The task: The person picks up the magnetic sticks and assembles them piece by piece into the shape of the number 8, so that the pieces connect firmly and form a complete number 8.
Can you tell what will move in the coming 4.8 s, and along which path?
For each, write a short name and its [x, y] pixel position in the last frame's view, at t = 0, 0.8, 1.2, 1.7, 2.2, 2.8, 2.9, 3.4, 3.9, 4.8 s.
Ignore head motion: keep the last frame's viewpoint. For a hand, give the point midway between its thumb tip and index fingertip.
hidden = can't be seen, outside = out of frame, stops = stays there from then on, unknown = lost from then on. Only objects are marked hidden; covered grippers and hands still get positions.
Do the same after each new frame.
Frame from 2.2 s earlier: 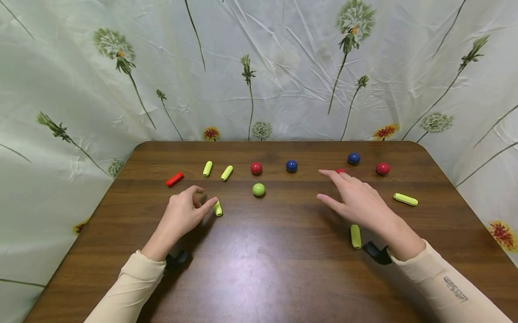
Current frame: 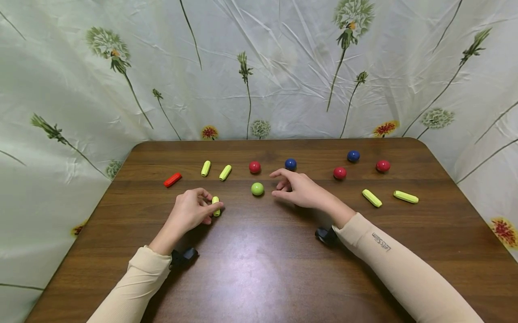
yellow magnetic stick: [216, 206] [217, 206] [217, 207] [217, 207] [220, 207] [240, 210] [243, 210] [251, 211] [254, 211] [261, 207]
left hand: [214, 205] [215, 204] [215, 205] [215, 206] [217, 207] [239, 211] [241, 211] [249, 212] [253, 215] [258, 216]
right hand: [269, 185] [254, 187] [252, 188] [253, 189] [256, 189] stops

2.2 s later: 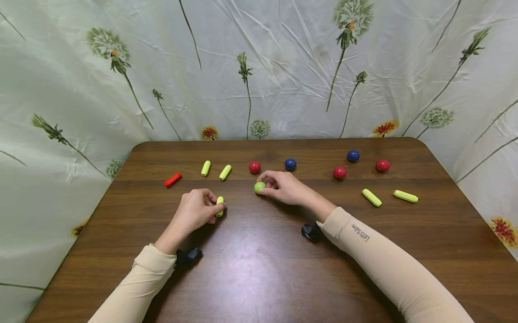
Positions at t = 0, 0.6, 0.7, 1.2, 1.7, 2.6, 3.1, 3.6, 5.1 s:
yellow magnetic stick: [220, 206] [240, 210] [243, 210] [251, 211] [254, 210] [261, 207] stops
left hand: [217, 207] [239, 211] [241, 211] [249, 212] [253, 215] stops

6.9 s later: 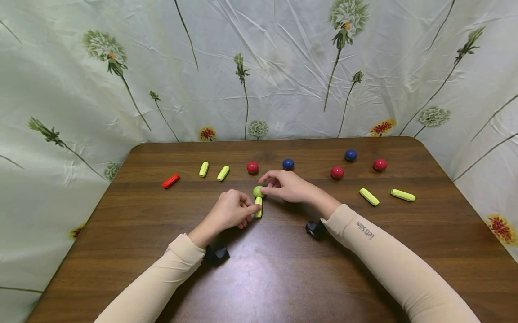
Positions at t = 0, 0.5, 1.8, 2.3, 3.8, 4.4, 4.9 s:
blue magnetic ball: [288, 164] [288, 164] [288, 164] [285, 167] [280, 205] [268, 221] [264, 221]
right hand: [258, 187] [280, 167] [287, 164] [283, 166] [279, 207] [266, 224] [262, 224]

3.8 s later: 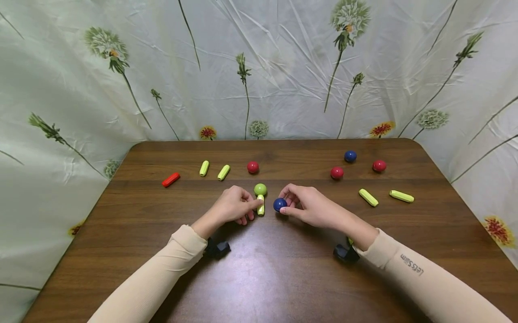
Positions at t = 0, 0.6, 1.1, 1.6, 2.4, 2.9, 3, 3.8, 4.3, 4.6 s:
blue magnetic ball: [280, 205] [268, 221] [264, 221] stops
right hand: [279, 207] [266, 224] [262, 223] [261, 224] [260, 222] [259, 221] [259, 221] [260, 222] [263, 223] [264, 224]

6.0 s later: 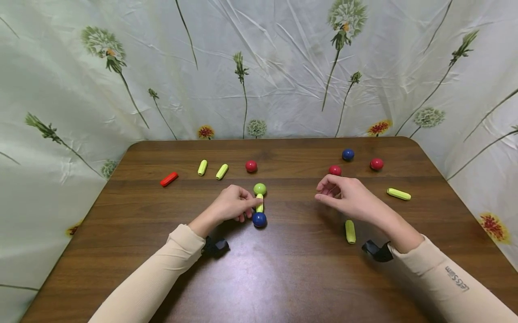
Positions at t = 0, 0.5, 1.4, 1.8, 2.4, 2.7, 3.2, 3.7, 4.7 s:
yellow magnetic stick: hidden hidden [367, 194] [365, 193] [359, 200] [353, 198] [322, 189] [294, 188] [278, 189]
right hand: [316, 197] [346, 188] [360, 190] [360, 194] [357, 201] [352, 200] [322, 191] [293, 189] [277, 191]

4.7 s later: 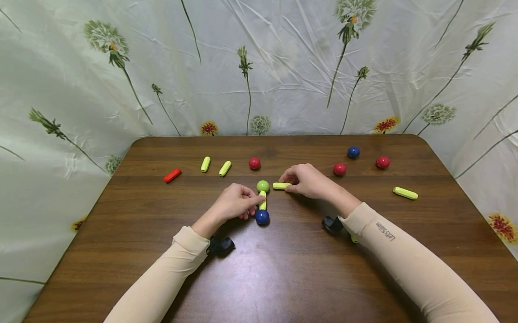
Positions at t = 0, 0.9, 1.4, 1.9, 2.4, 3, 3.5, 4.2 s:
right hand: [281, 187] [278, 188] [277, 186] [278, 187] [287, 182] [312, 169] [332, 163] [340, 165]

